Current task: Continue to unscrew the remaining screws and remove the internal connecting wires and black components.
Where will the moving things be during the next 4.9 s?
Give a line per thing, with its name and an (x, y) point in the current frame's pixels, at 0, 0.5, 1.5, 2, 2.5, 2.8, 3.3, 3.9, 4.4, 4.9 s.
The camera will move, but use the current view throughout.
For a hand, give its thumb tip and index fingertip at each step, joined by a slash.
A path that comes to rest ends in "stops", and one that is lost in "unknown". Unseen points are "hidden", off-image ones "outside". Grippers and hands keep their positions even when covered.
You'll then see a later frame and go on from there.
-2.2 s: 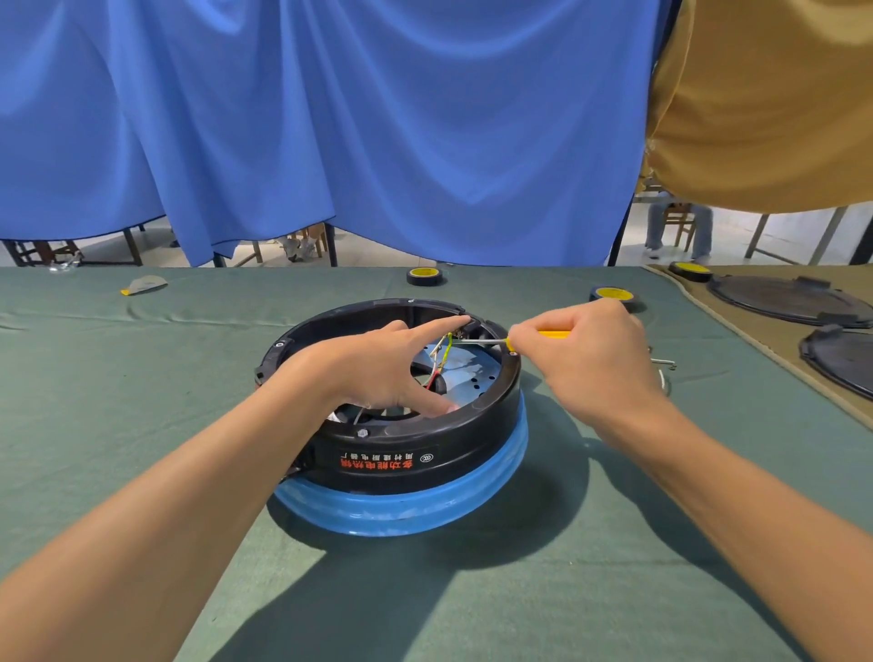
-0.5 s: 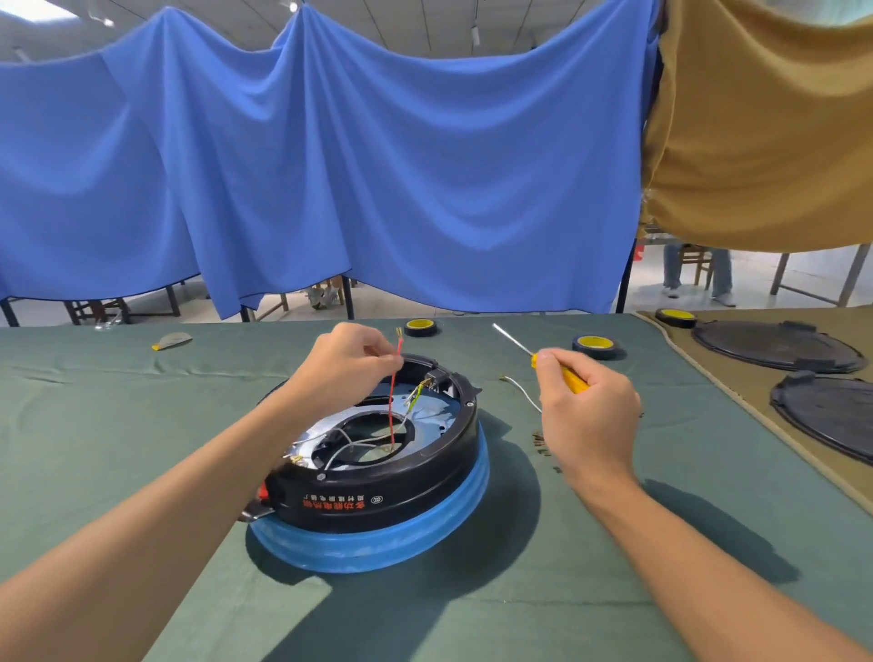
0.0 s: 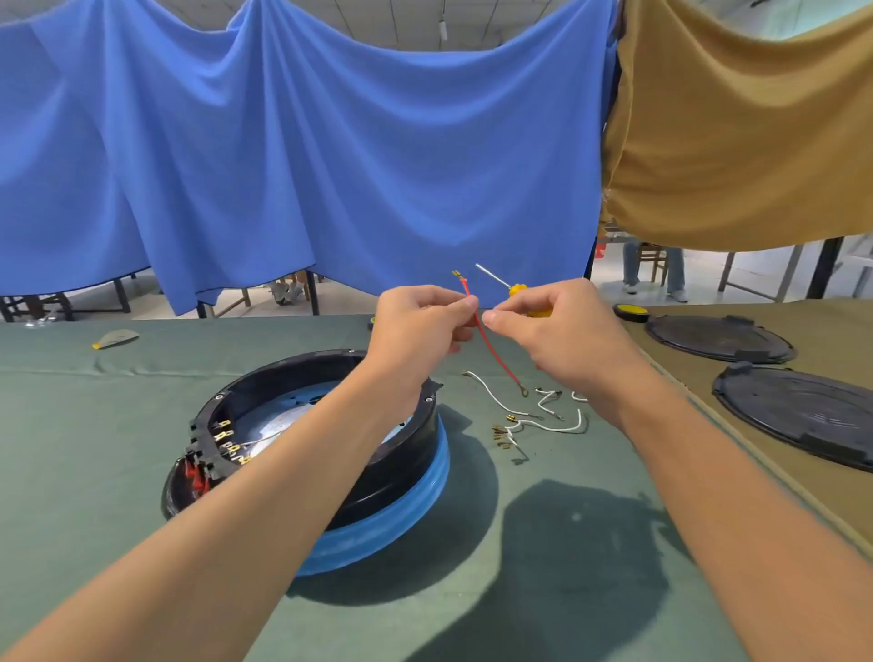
black and blue electric cooker: (314, 457) (314, 457) (319, 461) (320, 477) (313, 479) (315, 479) (312, 477) (319, 475) stops
yellow-handled screwdriver: (518, 291) (559, 322) (526, 361) (446, 393) (445, 397) (440, 396) (450, 387) (436, 395) (437, 395) (449, 392)
red wire: (488, 338) (539, 363) (597, 485) stops
left hand: (472, 302)/(479, 311) (473, 348)/(471, 351) (395, 396)/(381, 352) (405, 422)/(390, 354) (398, 417)/(402, 357) (401, 416)/(402, 356) (401, 416)/(405, 358) (395, 350)/(412, 359) (411, 358)/(399, 370) (411, 358)/(397, 372)
right hand: (478, 305)/(480, 324) (539, 369)/(539, 375) (516, 364)/(486, 355) (430, 391)/(422, 394) (430, 389)/(425, 393) (426, 388)/(424, 389) (438, 381)/(434, 394) (420, 385)/(437, 411) (422, 385)/(431, 409) (438, 386)/(441, 404)

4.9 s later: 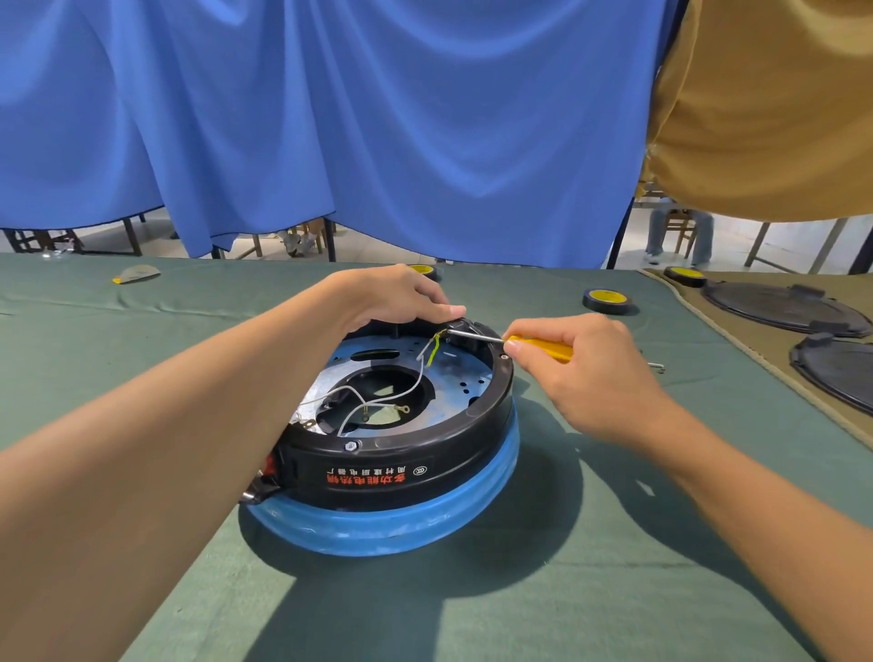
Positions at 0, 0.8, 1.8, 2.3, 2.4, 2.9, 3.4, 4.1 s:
right hand: (511, 336)/(511, 356) (511, 335)/(512, 361) (498, 332)/(515, 362) (503, 336)/(517, 366) (502, 335)/(516, 365) (504, 333)/(516, 361) (510, 325)/(505, 345) (498, 326)/(488, 314)

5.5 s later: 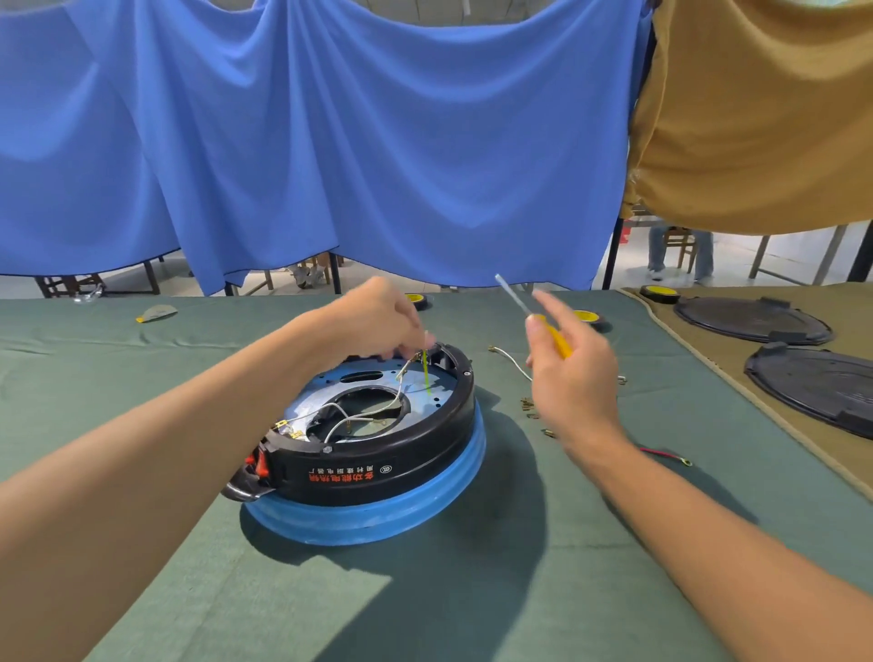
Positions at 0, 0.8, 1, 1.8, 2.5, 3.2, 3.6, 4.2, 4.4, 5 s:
black and blue electric cooker: (360, 441) (360, 441) (360, 441) (357, 435) (356, 444) (351, 464) (353, 446) (339, 443) (332, 430) (334, 433)
yellow-handled screwdriver: (546, 328) (558, 299) (589, 300) (570, 354) (482, 353) (459, 332) (430, 309) (354, 382) (372, 362) (323, 407)
yellow-green wire: (426, 366) (547, 359) (576, 353) (615, 461) stops
left hand: (435, 338)/(418, 350) (527, 322)/(517, 331) (512, 350)/(493, 345) (377, 349)/(397, 320) (347, 346)/(332, 339) (331, 346)/(332, 343) (294, 357)/(316, 352) (291, 375)/(310, 366) (285, 374)/(302, 366) (280, 371)/(303, 367)
right hand: (534, 314)/(527, 289) (523, 338)/(530, 343) (556, 347)/(566, 352) (557, 365)/(522, 356) (448, 364)/(468, 352) (443, 377)/(441, 335) (411, 311)/(420, 308) (329, 371)/(336, 376) (353, 358)/(356, 362) (304, 403)/(341, 427)

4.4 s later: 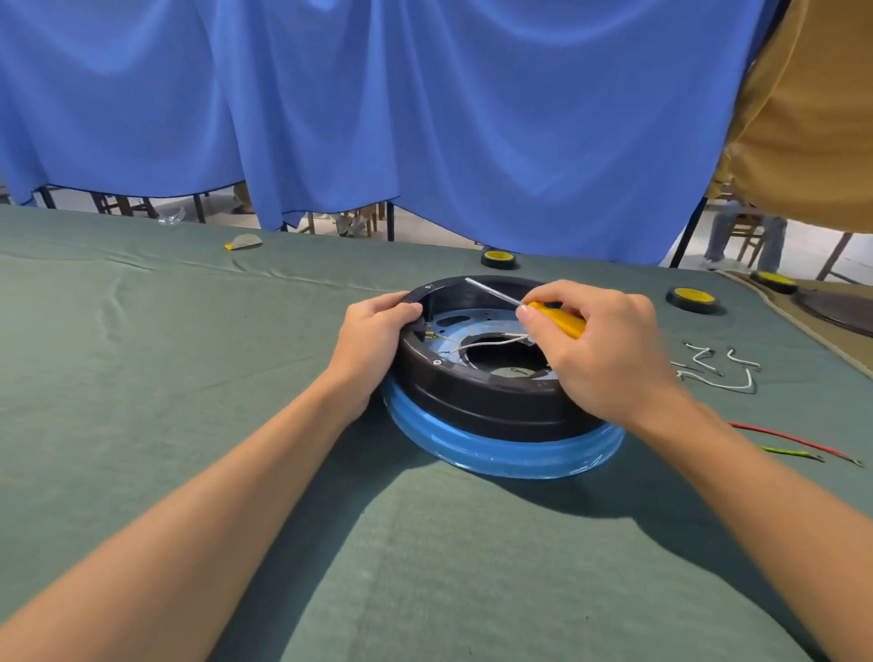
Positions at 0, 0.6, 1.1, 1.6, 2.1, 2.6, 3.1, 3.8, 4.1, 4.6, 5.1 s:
yellow-handled screwdriver: (539, 310) (493, 350) (474, 348) (478, 348) (499, 356) (491, 353) (497, 351) (509, 343) (500, 346) (498, 349) (493, 349)
right hand: (521, 303)/(516, 308) (474, 344)/(509, 373) (464, 336)/(494, 360) (464, 340)/(516, 375) (476, 340)/(531, 376) (464, 340)/(518, 375) (477, 333)/(521, 371) (491, 330)/(529, 372) (477, 328)/(511, 377) (474, 330)/(521, 371) (470, 329)/(517, 374)

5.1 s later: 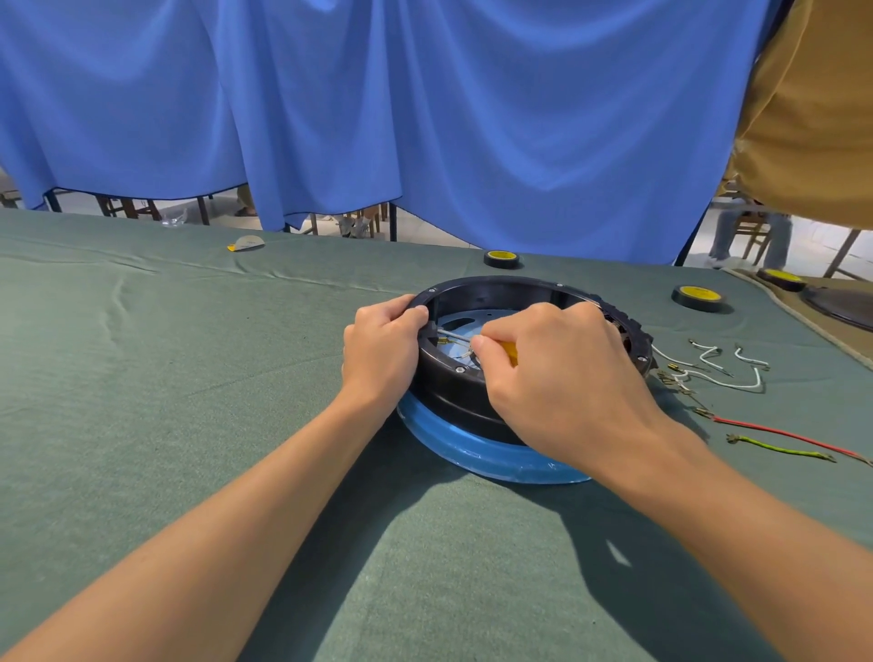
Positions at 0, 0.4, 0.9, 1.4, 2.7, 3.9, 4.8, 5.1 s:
yellow-handled screwdriver: (496, 349) (495, 359) (483, 351) (497, 356) (472, 349) (489, 352) (501, 358) (498, 354)
right hand: (472, 329)/(521, 375) (463, 340)/(512, 372) (472, 336)/(506, 368) (466, 336)/(508, 372) (462, 341)/(498, 372) (475, 337)/(523, 372) (475, 337)/(528, 380) (473, 335)/(519, 379)

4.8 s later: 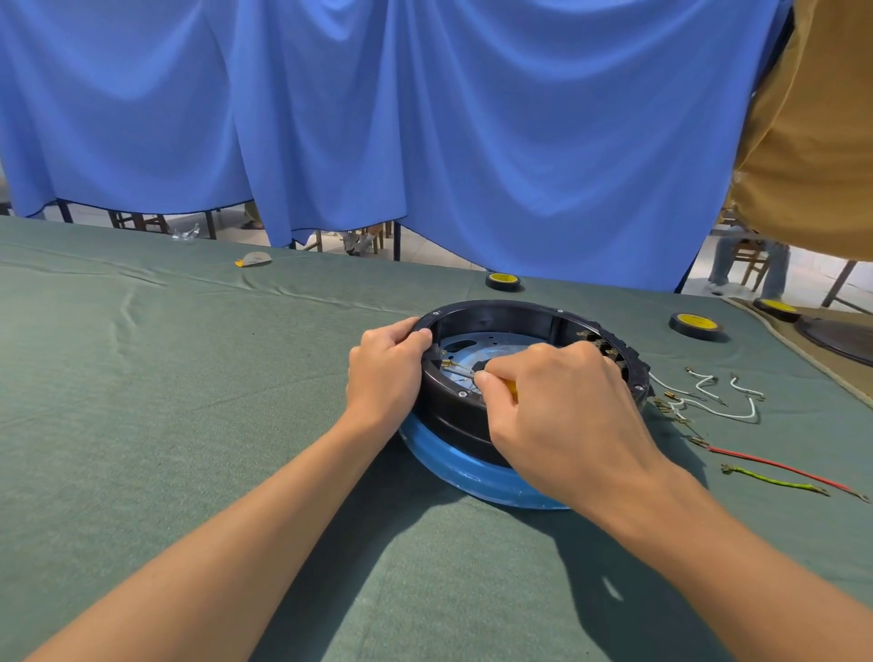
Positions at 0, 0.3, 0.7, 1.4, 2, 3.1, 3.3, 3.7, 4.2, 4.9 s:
yellow-handled screwdriver: (501, 384) (497, 380) (485, 374) (483, 375) (601, 300) (583, 275) (640, 264) (796, 339) (840, 410) (816, 440)
white wire bundle: hidden hidden hidden hidden (549, 368) (546, 281) (596, 270) (744, 341) (753, 393) (727, 425)
left hand: (427, 326)/(459, 322) (427, 326)/(459, 325) (428, 327)/(458, 329) (427, 327)/(458, 328) (428, 326)/(456, 322) (424, 326)/(454, 330) (429, 319)/(437, 307) (604, 343)/(595, 347) (666, 377)/(619, 383) (623, 391)/(603, 400)
right hand: (476, 363)/(526, 406) (474, 360)/(518, 405) (487, 373)/(518, 414) (480, 367)/(511, 404) (579, 302)/(581, 303) (532, 284)/(541, 295) (580, 270)/(588, 288) (725, 336)/(726, 349) (811, 405)/(800, 399) (795, 427)/(777, 422)

